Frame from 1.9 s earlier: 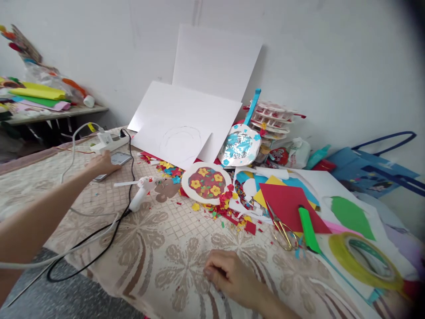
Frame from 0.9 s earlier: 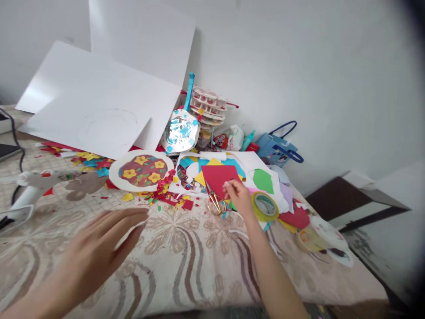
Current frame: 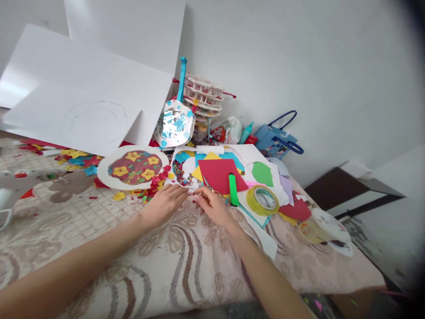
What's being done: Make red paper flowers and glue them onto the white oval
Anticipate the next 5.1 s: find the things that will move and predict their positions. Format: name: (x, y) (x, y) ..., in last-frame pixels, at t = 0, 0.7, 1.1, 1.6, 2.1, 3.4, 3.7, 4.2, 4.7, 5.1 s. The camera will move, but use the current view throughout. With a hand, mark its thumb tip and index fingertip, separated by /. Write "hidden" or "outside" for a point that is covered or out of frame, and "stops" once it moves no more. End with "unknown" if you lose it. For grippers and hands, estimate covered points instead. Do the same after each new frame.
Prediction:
small red paper piece: (186, 200) (190, 197) (182, 192) (184, 195) (184, 198) stops
left hand: (185, 202)/(191, 199) (182, 198)/(187, 197) (176, 195)/(180, 190) (182, 195)/(180, 197) (183, 199)/(180, 200) (184, 201)/(182, 195) (184, 199)/(180, 200) (184, 199)/(177, 201) (183, 198)/(182, 198) (183, 196)/(180, 198)
right hand: (197, 197)/(192, 196) (195, 197)/(192, 194) (187, 186)/(183, 187) (188, 194)/(185, 192) (186, 198)/(187, 189) (186, 195)/(186, 199) stops

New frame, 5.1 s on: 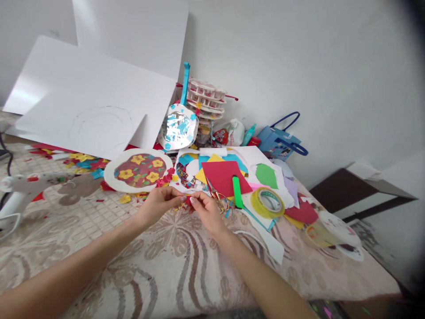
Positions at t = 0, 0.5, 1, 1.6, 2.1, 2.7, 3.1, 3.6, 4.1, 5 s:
gold-handled scissors: (216, 195) (216, 195) (216, 195) (216, 195) (216, 195) (216, 195) (216, 195) (216, 196) (212, 190) (201, 197)
right hand: (191, 198)/(189, 201) (190, 199)/(190, 201) (190, 200)/(190, 202) (187, 202)/(191, 207) (187, 200)/(189, 206) (187, 201)/(186, 208) (188, 202)/(189, 210) (221, 200)/(223, 195) (207, 198)/(210, 190) (190, 206)/(193, 208)

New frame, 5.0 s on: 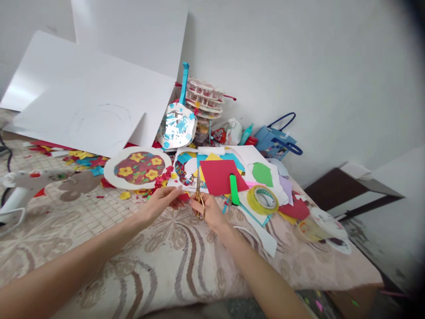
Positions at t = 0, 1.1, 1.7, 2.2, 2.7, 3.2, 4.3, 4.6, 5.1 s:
small red paper piece: (183, 198) (177, 185) stops
gold-handled scissors: (199, 193) (189, 202) (188, 203) stops
left hand: (184, 189)/(185, 200) (178, 183)/(175, 187) stops
right hand: (188, 202)/(191, 204) (183, 211)/(188, 216) (186, 212)/(190, 219) stops

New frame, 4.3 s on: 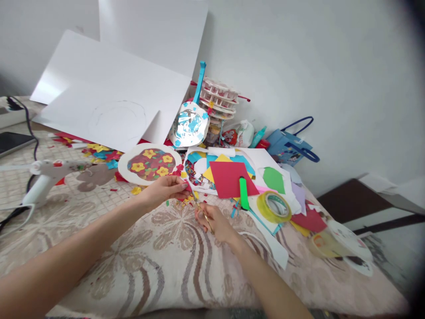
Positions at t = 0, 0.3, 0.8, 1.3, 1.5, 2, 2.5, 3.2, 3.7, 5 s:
small red paper piece: (188, 188) (188, 188) (187, 187) (192, 193) (194, 198) (196, 198) (196, 201) (194, 206) (197, 197) (199, 198)
gold-handled scissors: (199, 205) (198, 205) (198, 206) (221, 189) (225, 194) stops
left hand: (191, 186)/(185, 190) (190, 185)/(186, 189) (190, 185)/(186, 188) (194, 192)/(189, 195) (196, 198)/(191, 201) (198, 195)/(193, 203) (196, 196)/(193, 203) (194, 206)/(191, 203) (195, 200)/(195, 197) (199, 199)/(195, 198)
right hand: (194, 215)/(200, 221) (195, 216)/(201, 222) (194, 214)/(200, 222) (224, 193)/(226, 194) (212, 194)/(210, 195) (199, 201)/(198, 205) (197, 202)/(199, 208) (203, 205)/(196, 202) (206, 203)/(199, 197) (202, 200)/(204, 199)

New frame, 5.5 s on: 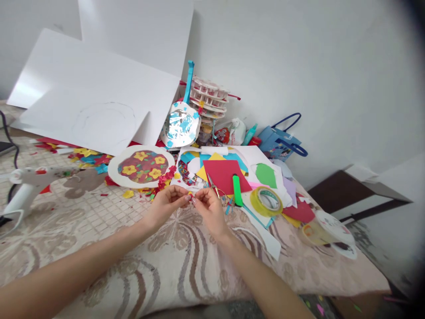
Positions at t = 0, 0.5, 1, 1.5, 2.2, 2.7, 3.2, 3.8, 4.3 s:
left hand: (191, 198)/(188, 195) (192, 198)/(188, 203) (193, 197)/(187, 203) (192, 197)/(186, 203) (192, 198)/(191, 200) (191, 199)/(188, 202) (191, 200)/(189, 204) stops
right hand: (195, 200)/(197, 197) (195, 200)/(197, 196) (195, 200)/(196, 197) (194, 199)/(194, 198) (194, 200)/(193, 204) (192, 201)/(192, 206) (191, 203)/(193, 207) (193, 202)/(195, 207) (196, 199)/(197, 204)

